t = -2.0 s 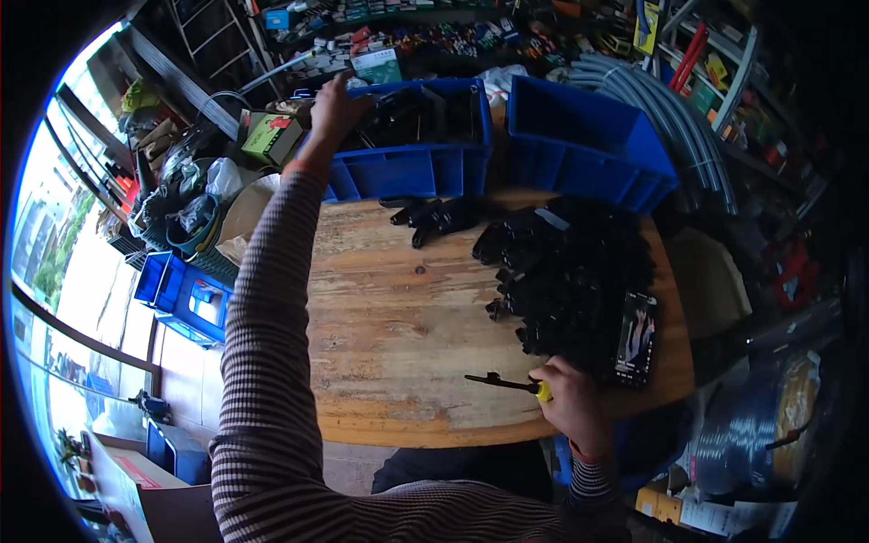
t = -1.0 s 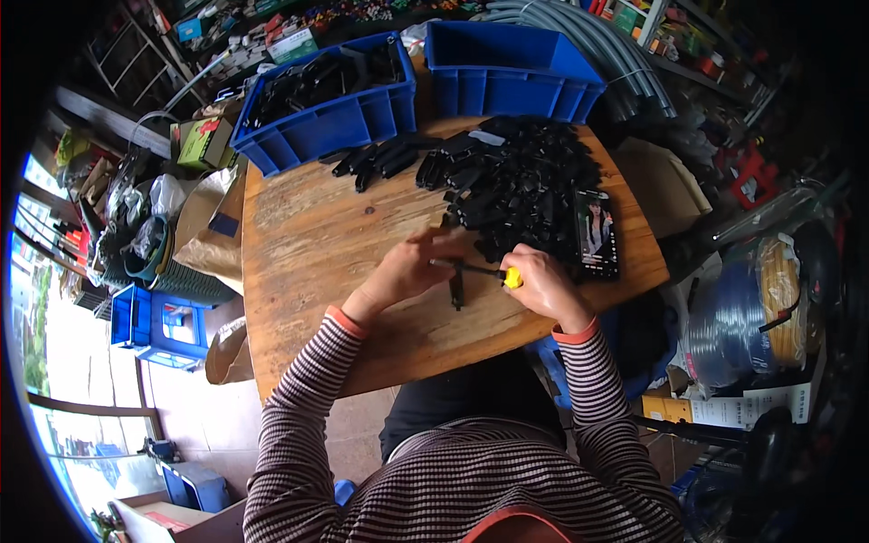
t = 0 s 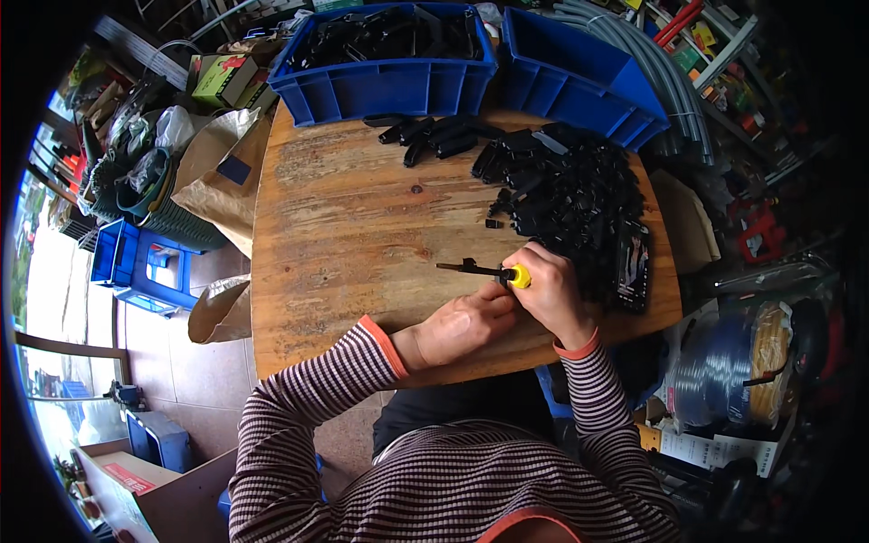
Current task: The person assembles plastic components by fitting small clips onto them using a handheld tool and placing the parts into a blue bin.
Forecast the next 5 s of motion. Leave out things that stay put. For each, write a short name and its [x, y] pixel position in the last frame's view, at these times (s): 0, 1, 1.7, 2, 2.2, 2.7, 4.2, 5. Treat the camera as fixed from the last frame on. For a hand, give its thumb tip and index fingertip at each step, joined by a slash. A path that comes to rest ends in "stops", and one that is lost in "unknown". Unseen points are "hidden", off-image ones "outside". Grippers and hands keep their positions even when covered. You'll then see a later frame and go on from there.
yellow-handled screwdriver tool: [515, 276] [573, 227] [579, 321] [570, 315] [574, 311] [549, 278] [625, 322] [580, 318]
black plastic component: [500, 288] [502, 282] [450, 204] hidden hidden hidden hidden hidden
black plastic component: [414, 152] [414, 152] [414, 152] [405, 147] [447, 198] [508, 306] [509, 305] [467, 223]
left hand: [493, 333]/[508, 320] [487, 334]/[512, 319] [446, 203]/[451, 191] [398, 157]/[396, 143] [433, 216]/[434, 197] [490, 331]/[513, 299] [495, 322]/[517, 311] [459, 226]/[465, 208]
right hand: [514, 273]/[514, 264] [507, 223]/[514, 225] [567, 324]/[576, 311] [561, 316]/[571, 305] [559, 314]/[572, 305] [535, 277]/[540, 265] [613, 315]/[621, 312] [569, 319]/[575, 307]

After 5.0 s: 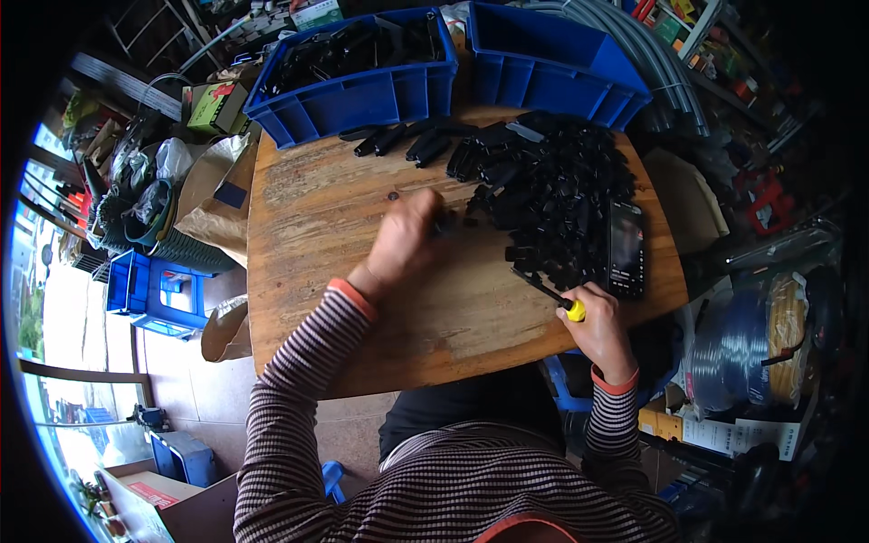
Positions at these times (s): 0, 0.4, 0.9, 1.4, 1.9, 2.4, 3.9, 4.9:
yellow-handled screwdriver tool: [573, 308] [573, 307] [575, 296] [520, 272] [508, 286] [563, 220] [533, 280] [572, 217]
black plastic component: [421, 147] [416, 142] [501, 300] [486, 303] [484, 314] [482, 302] hidden hidden
black plastic component: hidden hidden [430, 150] [430, 150] [430, 150] [430, 150] [486, 287] [485, 288]
left hand: [438, 227]/[442, 208] [414, 139]/[406, 132] [466, 277]/[488, 265] [478, 330]/[502, 315] [481, 337]/[496, 323] [478, 326]/[509, 305] [481, 324]/[496, 301] [475, 335]/[495, 310]
right hand: [562, 310]/[567, 297] [561, 310]/[569, 296] [553, 296]/[564, 287] [506, 270]/[509, 260] [501, 274]/[499, 268] [520, 226]/[529, 222] [513, 282]/[521, 269] [488, 227]/[498, 223]

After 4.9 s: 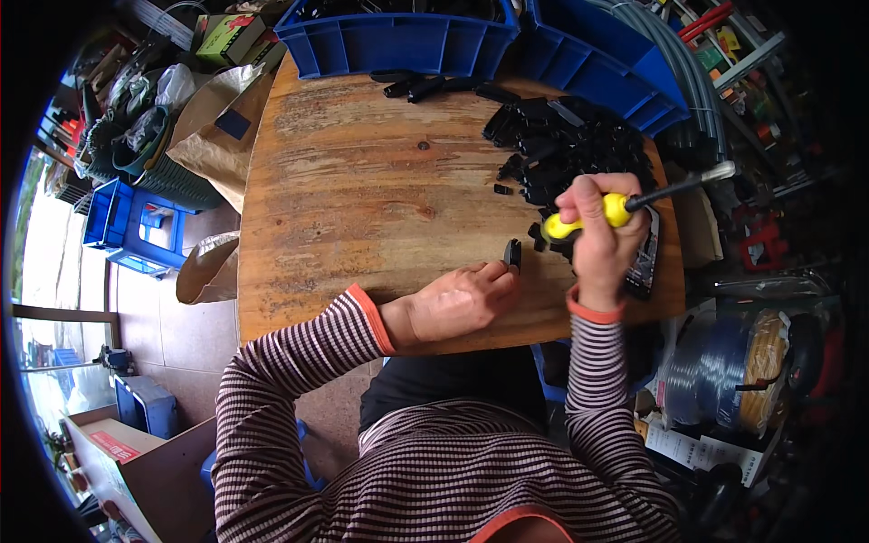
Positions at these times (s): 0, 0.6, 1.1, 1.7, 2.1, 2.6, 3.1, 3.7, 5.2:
yellow-handled screwdriver tool: [619, 208] [588, 270] [533, 238] [529, 243] [517, 254] [573, 201] [538, 230] [590, 260] [619, 206]
black plastic component: [512, 259] [501, 208] hidden hidden hidden hidden hidden hidden hidden
black plastic component: hidden hidden [479, 118] [505, 267] [505, 270] [506, 265] [464, 140] hidden hidden
black plastic component: hidden hidden hidden [487, 125] [487, 125] [487, 125] [487, 125] [510, 222] [509, 266]
left hand: [488, 307]/[513, 285] [489, 236]/[507, 207] [474, 116]/[474, 105] [489, 293]/[501, 273] [489, 296]/[498, 279] [495, 289]/[511, 255] [463, 142]/[468, 123] [502, 220]/[521, 212] [497, 285]/[518, 270]
right hand: [534, 198]/[543, 195] [548, 261]/[563, 256] [537, 245]/[543, 236] [518, 241]/[523, 231] [523, 249]/[521, 241] [533, 188]/[534, 192] [533, 230]/[543, 223] [564, 258]/[580, 257] [565, 190]/[568, 190]

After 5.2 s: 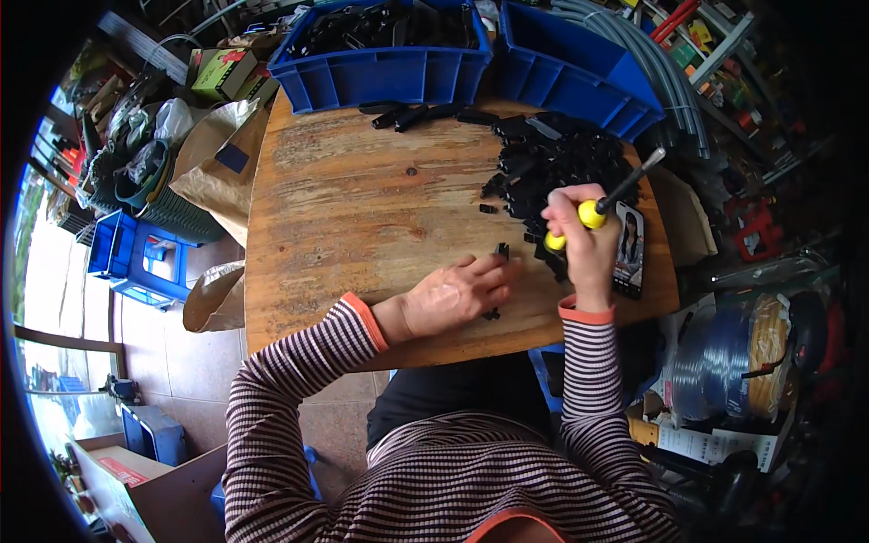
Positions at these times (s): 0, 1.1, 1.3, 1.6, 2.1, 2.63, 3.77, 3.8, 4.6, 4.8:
yellow-handled screwdriver tool: [595, 212] [536, 301] [528, 304] [525, 298] [552, 273] [524, 275] [567, 228] [559, 231] [531, 231] [531, 237]
black plastic component: [411, 118] [393, 124] [390, 125] [406, 151] [500, 275] [491, 278] hidden hidden hidden hidden
black plastic component: [390, 117] [390, 117] [390, 117] [390, 117] [390, 117] [390, 117] [390, 117] [390, 117] [473, 283] [483, 287]
left hand: [486, 300]/[506, 284] [406, 122]/[420, 109] [384, 135]/[400, 118] [392, 160]/[409, 142] [488, 323]/[508, 303] [471, 321]/[489, 301] [475, 279]/[493, 266] [466, 261]/[480, 247] [458, 263]/[479, 257] [468, 277]/[491, 265]
right hand: [542, 203]/[545, 203] [532, 300]/[533, 285] [529, 304]/[529, 289] [526, 300]/[528, 291] [535, 272]/[538, 260] [517, 272]/[512, 260] [547, 222]/[552, 221] [544, 226]/[548, 222] [525, 243]/[531, 231] [526, 246]/[533, 232]

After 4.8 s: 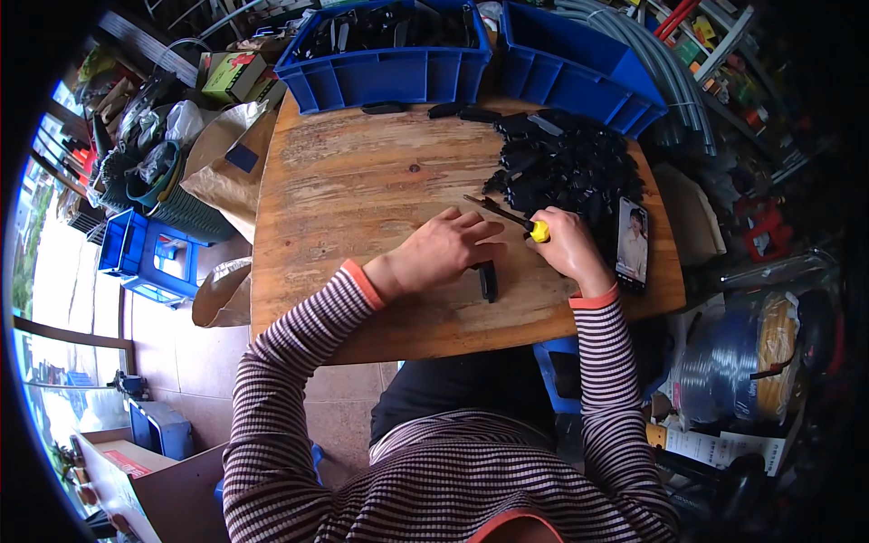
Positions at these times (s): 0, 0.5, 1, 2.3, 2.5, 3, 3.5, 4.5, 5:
yellow-handled screwdriver tool: [536, 231] [509, 254] [510, 207] [553, 255] [572, 258] [544, 242] [509, 253] [564, 275] [553, 271]
black plastic component: [487, 278] [487, 286] [495, 283] [380, 103] hidden hidden hidden hidden hidden
black plastic component: [383, 107] [383, 107] [383, 107] [383, 107] [397, 116] [499, 274] [489, 284] [406, 120] hidden
left hand: [473, 269]/[496, 257] [482, 313]/[494, 298] [476, 319]/[499, 299] [387, 108]/[392, 101] [392, 115]/[397, 112] [486, 296]/[507, 286] [479, 313]/[494, 297] [404, 129]/[411, 111] [341, 44]/[341, 34]
right hand: [532, 239]/[538, 225] [498, 253]/[503, 243] [481, 204]/[487, 203] [545, 256]/[554, 246] [552, 255]/[563, 246] [526, 241]/[536, 231] [508, 249]/[508, 239] [559, 275]/[562, 260] [554, 272]/[552, 257]

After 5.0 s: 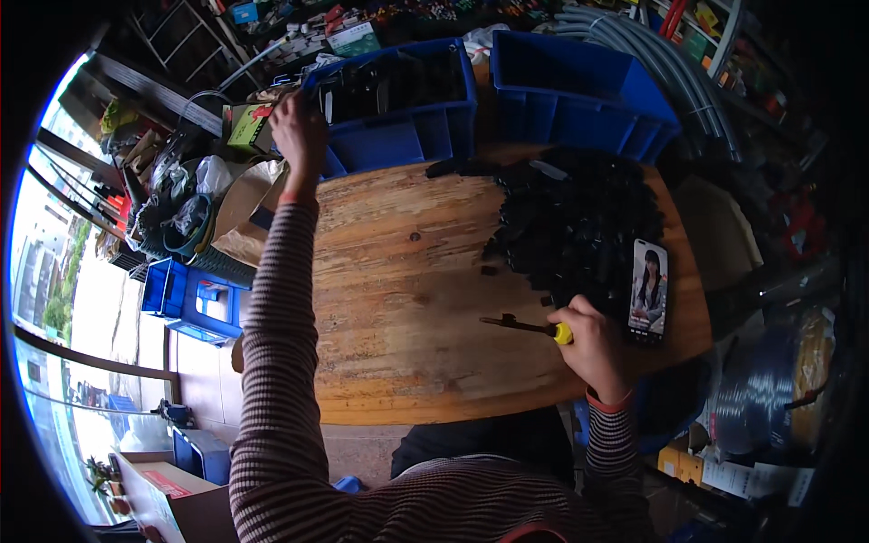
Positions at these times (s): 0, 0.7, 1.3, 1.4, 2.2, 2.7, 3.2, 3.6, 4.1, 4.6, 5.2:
yellow-handled screwdriver tool: [558, 333] [559, 346] [560, 349] [544, 341] [498, 334] [582, 280] [557, 344] [553, 338] [555, 326] [561, 303] [558, 306]
black plastic component: [444, 167] [445, 184] [467, 288] [476, 321] [483, 344] [480, 329] [506, 246] hidden hidden hidden hidden
black plastic component: hidden hidden hidden hidden hidden hidden hidden [490, 222] [498, 336] [516, 323] [504, 328]
left hand: [325, 111]/[324, 100] [422, 170]/[425, 158] [451, 302]/[464, 292] [471, 349]/[484, 337] [474, 381]/[483, 366] [484, 370]/[503, 354] [516, 248]/[510, 228] [488, 229]/[487, 215] [482, 321]/[502, 321] [502, 309]/[513, 311] [491, 341]/[511, 331]
right hand: [560, 333]/[556, 318] [544, 343]/[553, 333] [542, 344]/[549, 335] [530, 337]/[535, 327] [495, 325]/[489, 316] [536, 286]/[540, 282] [557, 341]/[555, 329] [562, 339]/[559, 333] [530, 329]/[533, 315] [534, 296]/[542, 283] [542, 298]/[542, 287]

